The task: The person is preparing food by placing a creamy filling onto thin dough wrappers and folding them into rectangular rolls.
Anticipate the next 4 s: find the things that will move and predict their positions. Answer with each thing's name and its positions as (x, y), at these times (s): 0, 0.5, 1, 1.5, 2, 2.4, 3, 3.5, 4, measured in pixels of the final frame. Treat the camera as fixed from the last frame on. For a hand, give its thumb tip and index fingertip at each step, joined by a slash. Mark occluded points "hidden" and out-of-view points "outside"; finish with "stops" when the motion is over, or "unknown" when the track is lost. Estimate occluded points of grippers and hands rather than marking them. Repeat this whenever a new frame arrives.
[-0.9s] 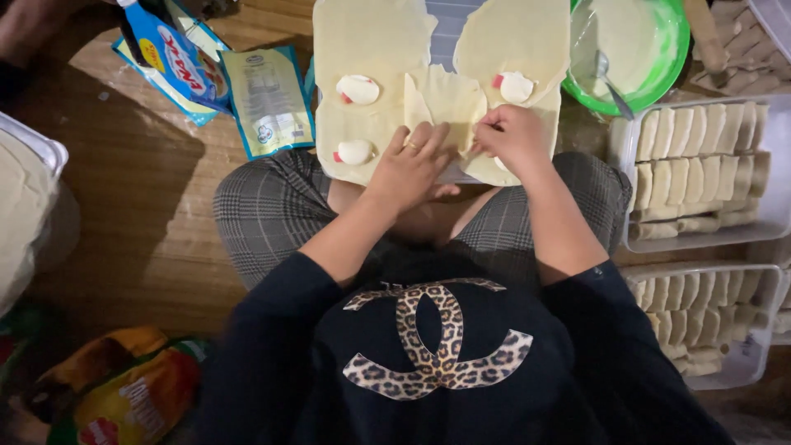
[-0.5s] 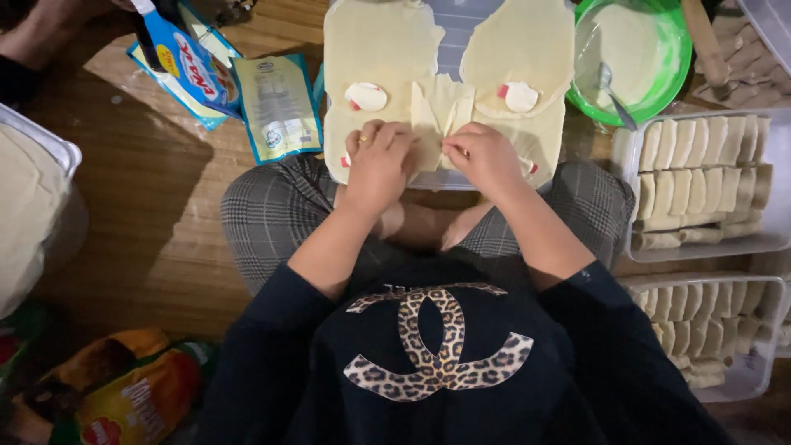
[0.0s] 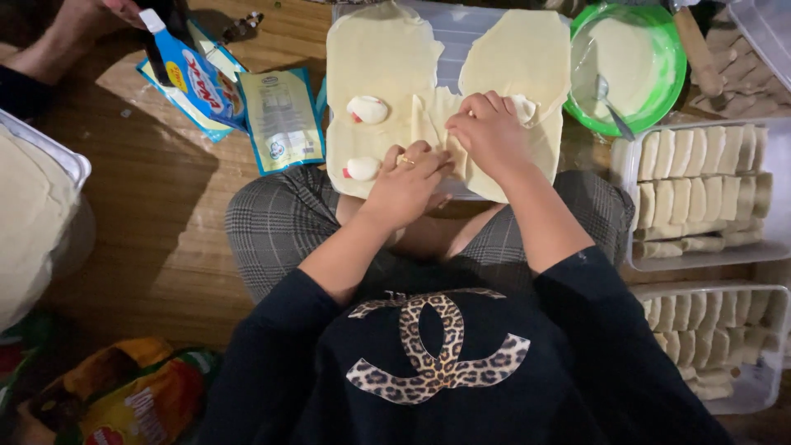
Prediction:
filled dough wrapper roll: (439, 136) (439, 138) (442, 139) (442, 125) (439, 114) (443, 94) (458, 64) (482, 120) (531, 172)
left hand: (444, 196)/(446, 168) (421, 180)/(424, 159) (428, 162)/(422, 146) (421, 132)/(421, 119) (429, 132)/(427, 113) (415, 93)/(414, 85) (431, 76)/(437, 50) (424, 63)/(502, 83) (468, 119)/(562, 156)
right hand: (453, 132)/(454, 128) (442, 175)/(445, 158) (450, 161)/(455, 142) (466, 133)/(466, 126) (455, 132)/(449, 113) (465, 94)/(466, 93) (465, 74)/(470, 50) (489, 176)/(504, 82) (513, 210)/(524, 172)

